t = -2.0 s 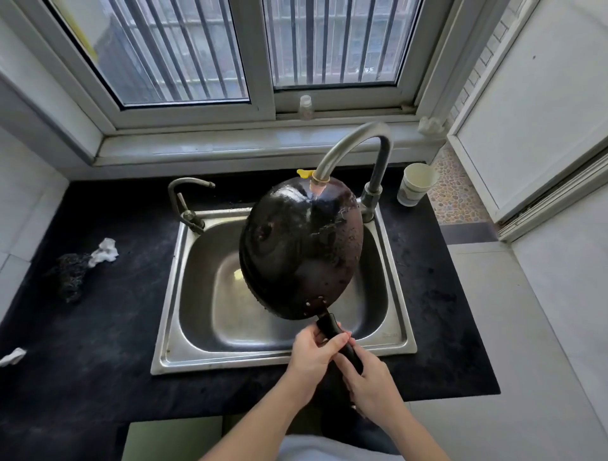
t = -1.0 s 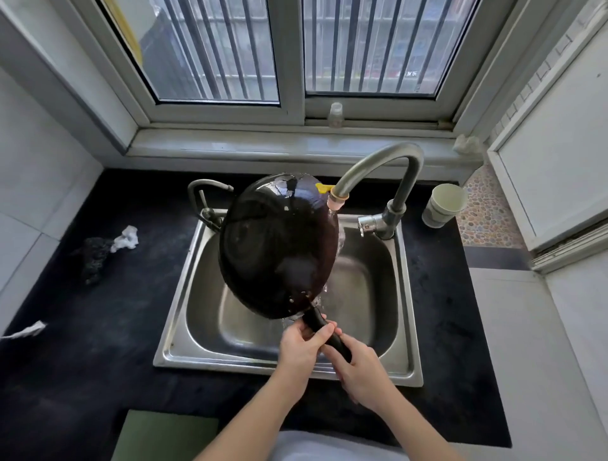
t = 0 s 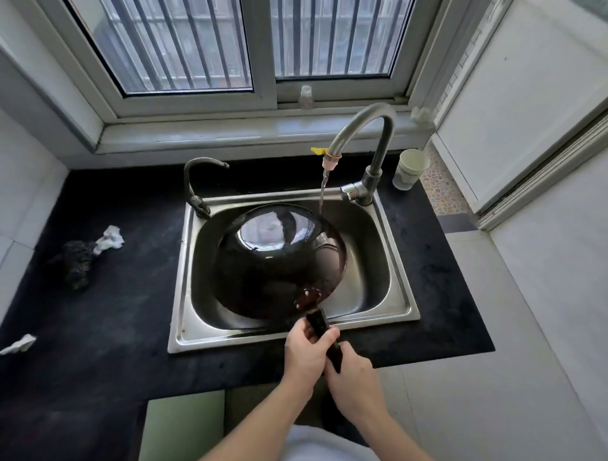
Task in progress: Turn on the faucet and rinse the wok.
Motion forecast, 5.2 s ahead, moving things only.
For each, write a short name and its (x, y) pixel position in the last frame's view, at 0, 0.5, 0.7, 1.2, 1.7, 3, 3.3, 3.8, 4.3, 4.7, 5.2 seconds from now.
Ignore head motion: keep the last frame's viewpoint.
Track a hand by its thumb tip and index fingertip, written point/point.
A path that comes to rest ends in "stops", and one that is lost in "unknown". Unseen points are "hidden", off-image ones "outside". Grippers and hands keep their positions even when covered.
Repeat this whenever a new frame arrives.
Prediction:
black wok: (279, 261) (298, 254) (306, 252) (318, 245) (329, 241) (319, 235) (322, 232) (320, 234) (306, 245) (291, 256) (291, 247)
left hand: (337, 330)/(325, 319) (349, 335)/(351, 329) (358, 333)/(358, 327) (370, 322)/(367, 318) (381, 322)/(376, 320) (374, 313)/(380, 310) (374, 310)/(376, 316) (376, 313)/(376, 313) (359, 322)/(361, 311) (344, 324)/(348, 316) (347, 307)/(350, 300)
right hand: (323, 356)/(327, 354) (332, 360)/(329, 360) (339, 358)/(336, 360) (349, 346)/(346, 351) (359, 342)/(356, 352) (358, 335)/(359, 349) (359, 335)/(362, 352) (358, 336)/(362, 348) (347, 346)/(347, 340) (338, 355)/(342, 346) (350, 357)/(357, 346)

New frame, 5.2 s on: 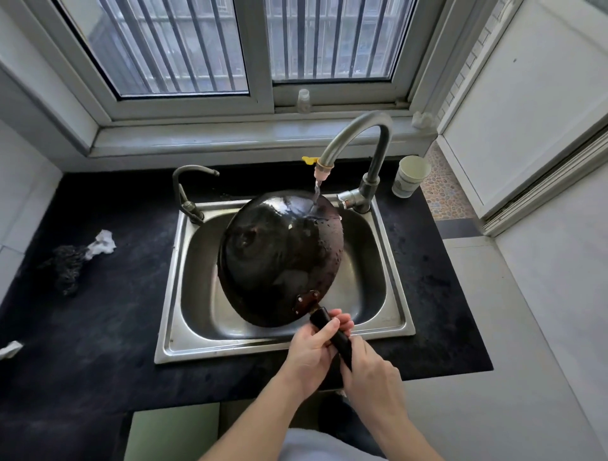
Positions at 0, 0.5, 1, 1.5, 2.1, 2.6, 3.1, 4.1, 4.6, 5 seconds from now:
black wok: (281, 258) (284, 225) (286, 208) (281, 221) (242, 265) (268, 248) (252, 255) (283, 252) (286, 258) (284, 258)
left hand: (336, 323)/(340, 315) (343, 292)/(346, 285) (344, 271)/(346, 265) (338, 280)/(342, 275) (310, 334)/(313, 326) (311, 338)/(324, 333) (307, 336)/(314, 336) (321, 348)/(321, 338) (329, 355)/(331, 356) (326, 357)/(329, 356)
right hand: (339, 374)/(346, 363) (343, 332)/(355, 326) (341, 299)/(352, 303) (337, 311)/(348, 314) (303, 374)/(304, 353) (292, 391)/(300, 392) (297, 363)/(306, 366) (307, 363)/(308, 381) (310, 384)/(309, 385) (313, 374)/(322, 390)

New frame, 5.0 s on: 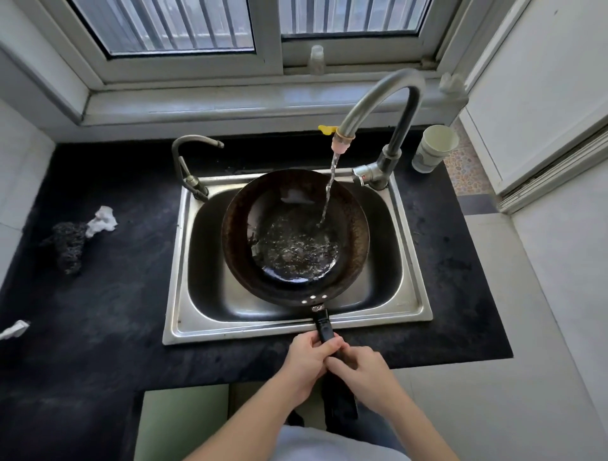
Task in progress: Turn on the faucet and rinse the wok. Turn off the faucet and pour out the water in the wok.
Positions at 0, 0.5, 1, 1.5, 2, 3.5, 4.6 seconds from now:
black wok: (295, 239) (296, 238) (298, 237) (296, 237) (294, 239) (277, 257) (274, 256)
left hand: (340, 343)/(342, 342) (341, 343)/(341, 341) (341, 343)/(340, 342) (341, 343)/(340, 342) (340, 343)/(339, 341) (328, 350)/(333, 350) (337, 350)/(340, 348)
right hand: (327, 361)/(335, 376) (361, 204)/(375, 190) (365, 174)/(371, 175) (369, 230)/(384, 217) (325, 377)/(323, 389) (314, 374)/(311, 396) (326, 376)/(322, 392)

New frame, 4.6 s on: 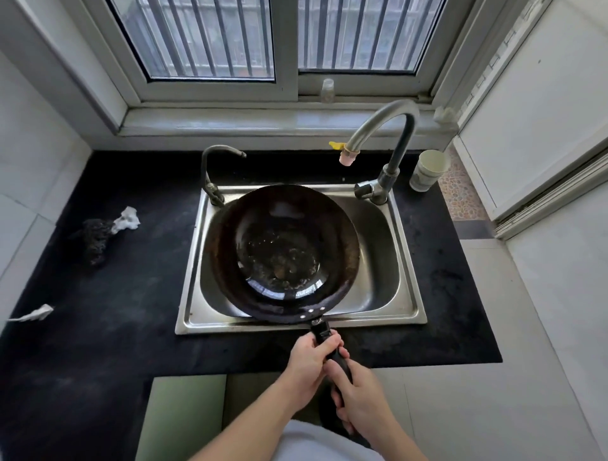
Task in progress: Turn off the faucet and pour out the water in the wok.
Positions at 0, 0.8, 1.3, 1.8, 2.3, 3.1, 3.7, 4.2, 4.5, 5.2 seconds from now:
black wok: (284, 254) (277, 248) (291, 245) (266, 260) (271, 258) (291, 246) (300, 257) (287, 255) (285, 250) (287, 257)
left hand: (339, 341)/(341, 340) (334, 323)/(337, 328) (343, 321)/(345, 327) (328, 334)/(334, 332) (331, 342)/(329, 340) (359, 320)/(353, 314) (361, 326)/(357, 323) (352, 326)/(348, 323) (349, 327)/(344, 324) (358, 329)/(350, 328)
right hand: (328, 364)/(324, 379) (325, 346)/(325, 364) (333, 345)/(336, 363) (305, 372)/(317, 369) (319, 373)/(326, 352) (357, 343)/(361, 348) (357, 352)/(364, 367) (351, 354)/(353, 363) (354, 358)/(359, 372) (365, 356)/(372, 374)

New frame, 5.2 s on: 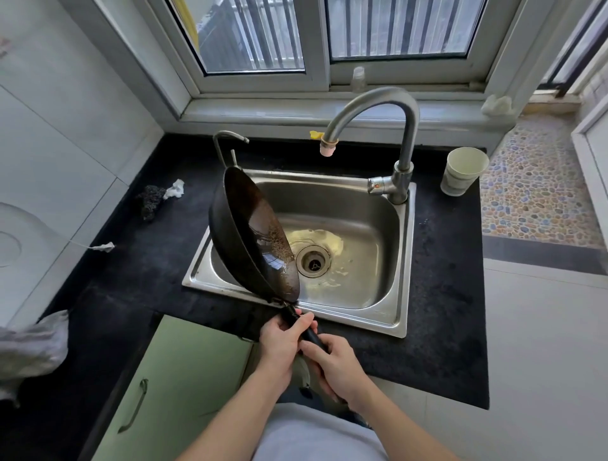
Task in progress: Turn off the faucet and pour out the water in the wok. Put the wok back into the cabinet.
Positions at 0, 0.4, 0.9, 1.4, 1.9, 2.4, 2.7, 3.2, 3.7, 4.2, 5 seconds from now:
black wok: (254, 236) (259, 234) (268, 230) (266, 231) (265, 233) (252, 236) (250, 236) (244, 242) (198, 269) outside hidden
left hand: (311, 319)/(306, 316) (312, 318)/(307, 318) (316, 313)/(314, 320) (316, 314)/(312, 320) (313, 315)/(310, 319) (294, 312)/(300, 313) (289, 323)/(296, 318) (275, 334)/(284, 329) (272, 342)/(275, 333) outside outside
right hand: (302, 343)/(306, 363) (302, 343)/(307, 359) (306, 338)/(306, 354) (305, 339)/(305, 355) (300, 341)/(302, 356) (277, 339)/(287, 341) (265, 352)/(278, 359) (248, 359)/(249, 378) (256, 381)/(270, 401) outside outside

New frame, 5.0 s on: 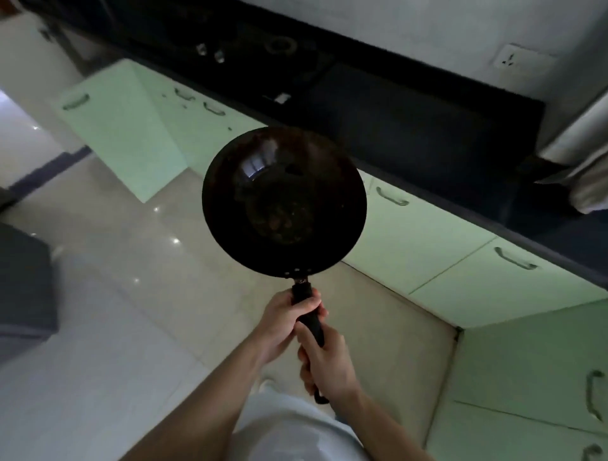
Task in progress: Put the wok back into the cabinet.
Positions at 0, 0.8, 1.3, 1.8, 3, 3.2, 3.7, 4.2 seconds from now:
black wok: (284, 202) (38, 185) outside outside outside outside outside outside
left hand: (317, 303)/(319, 300) (136, 240)/(138, 238) (84, 172)/(87, 172) (15, 158)/(20, 159) outside outside outside outside
right hand: (299, 328)/(301, 348) (124, 261)/(135, 272) (77, 185)/(86, 194) (7, 168)/(16, 175) outside outside outside outside

